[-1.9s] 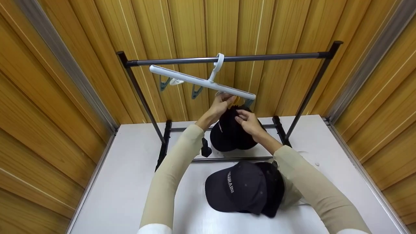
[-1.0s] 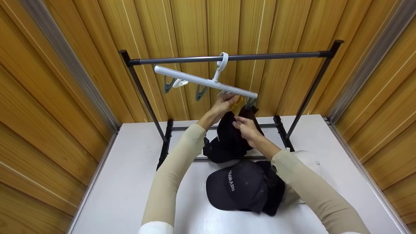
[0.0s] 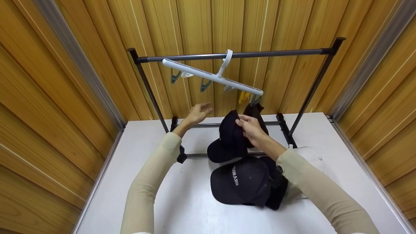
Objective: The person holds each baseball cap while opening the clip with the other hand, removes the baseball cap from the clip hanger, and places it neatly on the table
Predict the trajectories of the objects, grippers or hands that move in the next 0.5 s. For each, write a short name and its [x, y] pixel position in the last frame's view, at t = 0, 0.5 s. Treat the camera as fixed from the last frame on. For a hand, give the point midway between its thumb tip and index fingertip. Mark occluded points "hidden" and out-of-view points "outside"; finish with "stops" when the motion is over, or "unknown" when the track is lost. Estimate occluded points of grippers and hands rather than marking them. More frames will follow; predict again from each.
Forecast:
left hand: [216, 109] [190, 129]

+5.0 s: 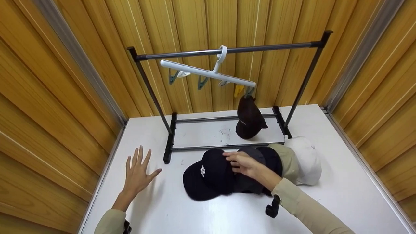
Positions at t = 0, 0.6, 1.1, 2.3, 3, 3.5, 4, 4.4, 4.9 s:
black cap with white logo: [209, 174] [210, 177] [214, 176] [219, 175] stops
left hand: [158, 163] [157, 159] [158, 161] [169, 155] [229, 114] [248, 102] unknown
right hand: [228, 160] [230, 160] [235, 160] [248, 156] [263, 132] [266, 114] [261, 111] [258, 110] [257, 112]

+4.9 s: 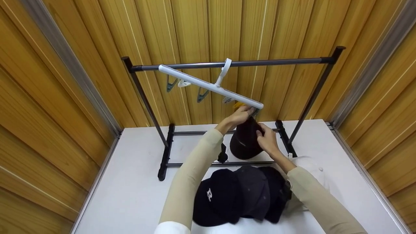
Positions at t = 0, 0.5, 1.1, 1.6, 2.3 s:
right hand: [260, 129] [257, 132] [254, 134] [254, 136] [255, 138]

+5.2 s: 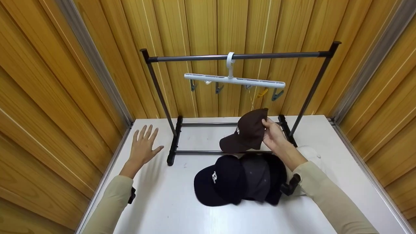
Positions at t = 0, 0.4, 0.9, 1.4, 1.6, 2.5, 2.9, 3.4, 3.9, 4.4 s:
brown baseball cap: [247, 132] [236, 135] [219, 147] [200, 160] [194, 163] [177, 179] [179, 179] [184, 179] [188, 177] [192, 177]
left hand: [163, 140] [155, 149] [150, 155] [150, 156] [151, 156] [150, 156] [148, 156] [149, 158] stops
right hand: [264, 119] [253, 120] [235, 130] [213, 143] [205, 149] [198, 174] [200, 175] [207, 173] [213, 170] [216, 170]

